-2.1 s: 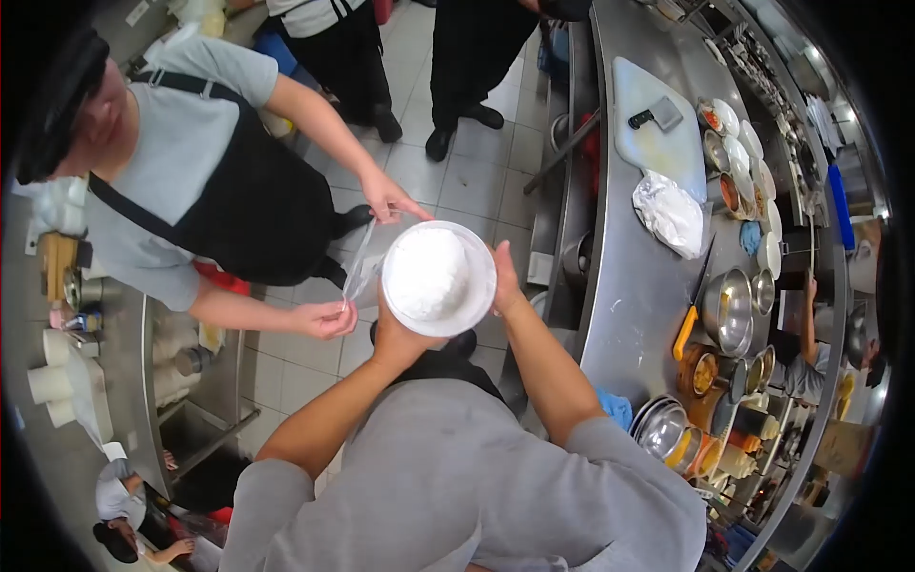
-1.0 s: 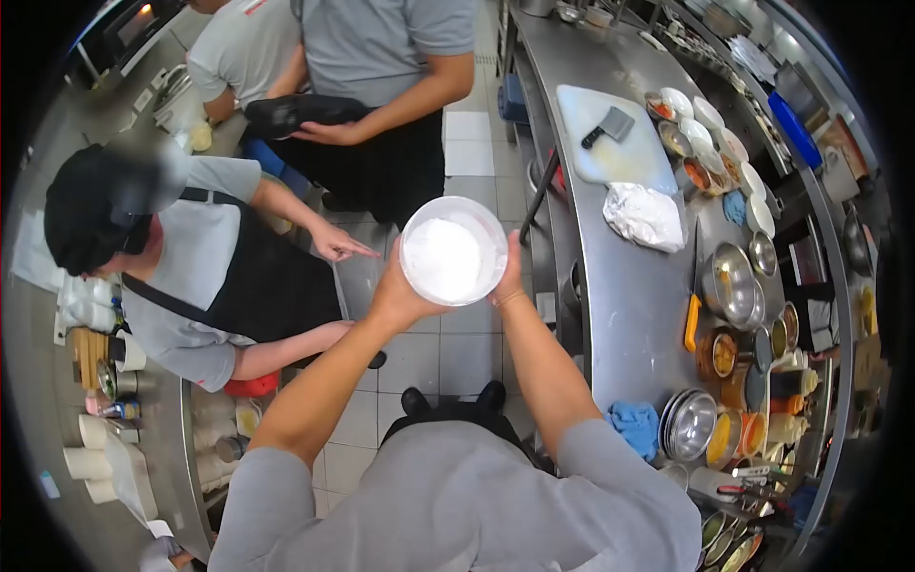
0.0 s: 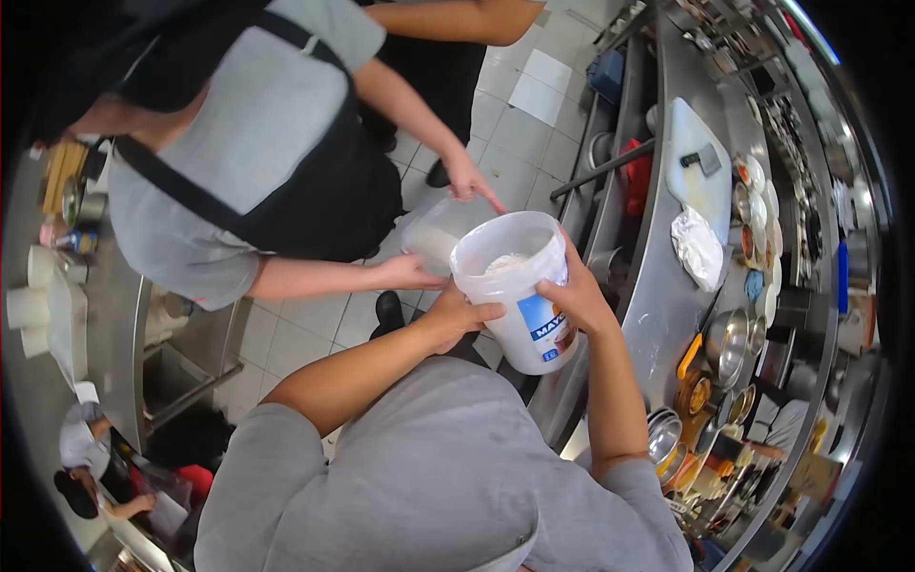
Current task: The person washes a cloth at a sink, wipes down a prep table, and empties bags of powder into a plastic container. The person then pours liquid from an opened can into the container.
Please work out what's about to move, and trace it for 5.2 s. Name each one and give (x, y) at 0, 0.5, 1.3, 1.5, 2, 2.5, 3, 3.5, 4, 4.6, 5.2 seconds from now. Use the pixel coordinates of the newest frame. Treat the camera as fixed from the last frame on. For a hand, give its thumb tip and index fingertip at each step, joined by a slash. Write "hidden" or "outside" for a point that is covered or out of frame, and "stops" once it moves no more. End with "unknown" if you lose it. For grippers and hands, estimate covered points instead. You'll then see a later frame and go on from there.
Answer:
white plastic tub with blue label: (520, 292) (512, 298) (518, 302) (524, 306) (549, 301) (617, 274) (708, 306) stops
blue cloth: (614, 419) (614, 419) (614, 419) (614, 419) (614, 419) (614, 419) (614, 419) (611, 419) (615, 412) (628, 388) (518, 293)
left hand: (505, 310)/(500, 261) (481, 305)/(488, 280) (483, 301)/(496, 278) (493, 307)/(505, 281) (561, 355)/(547, 291) (631, 338)/(644, 243) (707, 333)/(734, 280) (598, 263)/(580, 245) (748, 108)/(739, 115) (613, 334)/(603, 330) (530, 291)/(526, 289)
right hand: (535, 283)/(558, 219) (504, 267)/(532, 223) (511, 269)/(532, 212) (517, 271)/(538, 217) (587, 332)/(590, 243) (674, 295)/(640, 256) (738, 345)/(732, 310) (615, 401)/(636, 397) (616, 389)/(639, 388) (642, 366)/(667, 367) (536, 299)/(538, 269)

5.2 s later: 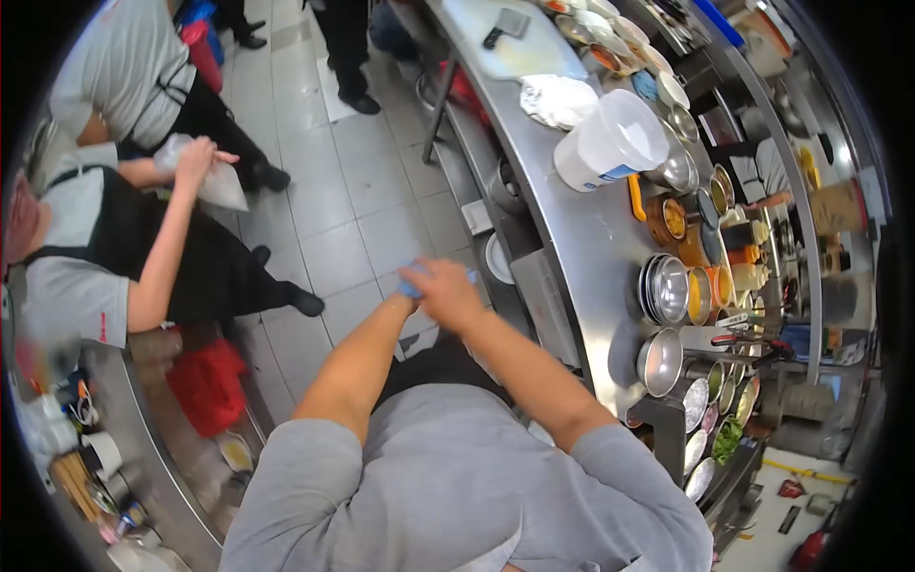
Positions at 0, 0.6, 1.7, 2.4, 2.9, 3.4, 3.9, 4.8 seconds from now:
blue cloth: (429, 285) (617, 268) stops
white and yellow can: hidden hidden (508, 125) (495, 171) (476, 232) (559, 260) (587, 235) (574, 71)
small round white lid: hidden hidden (516, 118) (508, 160) (496, 217) (579, 259) (616, 228) (586, 228)
left hand: (441, 271)/(440, 270) (345, 241)/(345, 243) (518, 183)/(522, 171) (509, 152)/(500, 134) (500, 241)/(501, 197) (572, 268)/(593, 231) (588, 244)/(612, 208) (594, 71)/(618, 36)
right hand: (433, 287)/(412, 265) (518, 240)/(527, 211) (532, 223)/(548, 179) (524, 198)/(532, 165) (481, 223)/(497, 190) (582, 221)/(599, 233) (623, 192)/(632, 216) (570, 223)/(594, 225)

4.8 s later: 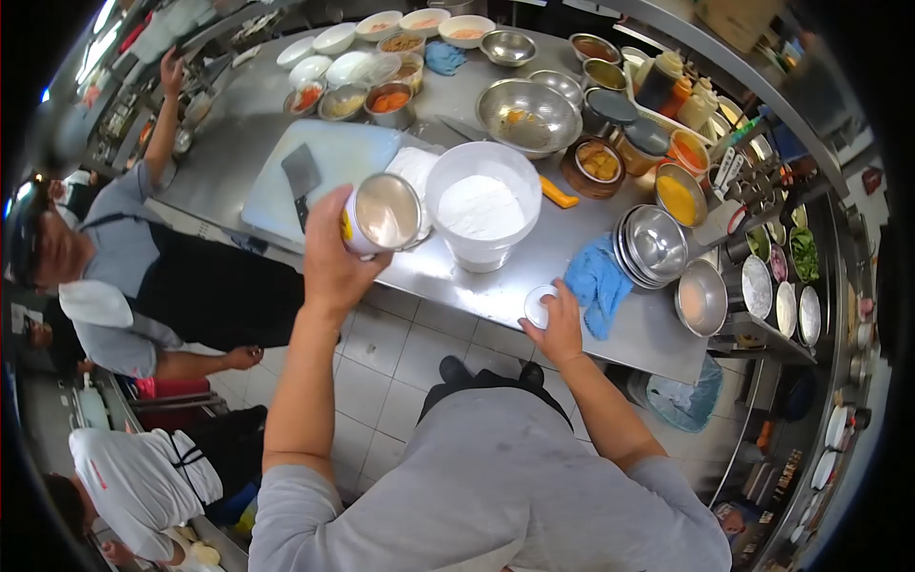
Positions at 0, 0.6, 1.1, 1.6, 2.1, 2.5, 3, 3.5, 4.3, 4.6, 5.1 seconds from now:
white and yellow can: (377, 216) (409, 165) (406, 171) (411, 170) (434, 165) (435, 170) (427, 175) (409, 156) (413, 186) (405, 182) (398, 176)
left hand: (385, 240)/(351, 184) (410, 182)/(460, 131) (408, 190)/(452, 132) (412, 186)/(465, 135) (443, 154)/(490, 128) (431, 177)/(489, 132) (427, 174)/(474, 137) (419, 173)/(457, 113) (427, 203)/(463, 135) (421, 211)/(455, 143) (425, 204)/(454, 134)
right hand: (525, 318)/(545, 300) (531, 314)/(551, 280) stops

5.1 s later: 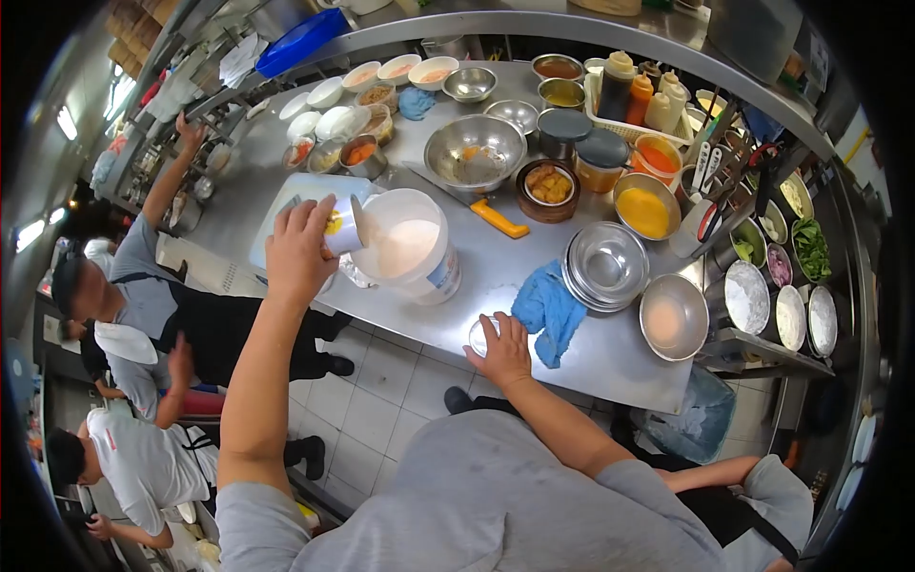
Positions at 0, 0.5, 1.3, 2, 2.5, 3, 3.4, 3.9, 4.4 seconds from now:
white and yellow can: (333, 227) (335, 226) (320, 305) (332, 237) (334, 223) (330, 224) (320, 273) (331, 360) (343, 395)
small round white lid: (485, 336) (484, 335) (473, 340) (476, 337) (477, 338) (477, 340) (474, 341) (464, 345) (484, 375)
left hand: (328, 253)/(333, 196) (331, 256)/(326, 199) (350, 302)/(309, 294) (321, 245)/(328, 211) (325, 239)/(327, 197) (325, 247)/(315, 200) (351, 289)/(301, 260) (353, 363)/(309, 352) (357, 393)/(336, 383)
right hand: (471, 345)/(484, 315) (470, 346)/(481, 316) (460, 350)/(468, 320) (465, 347)/(474, 318) (466, 347)/(475, 318) (465, 348)/(474, 319) (459, 354)/(465, 317) (454, 356)/(455, 323) (472, 386)/(484, 345)

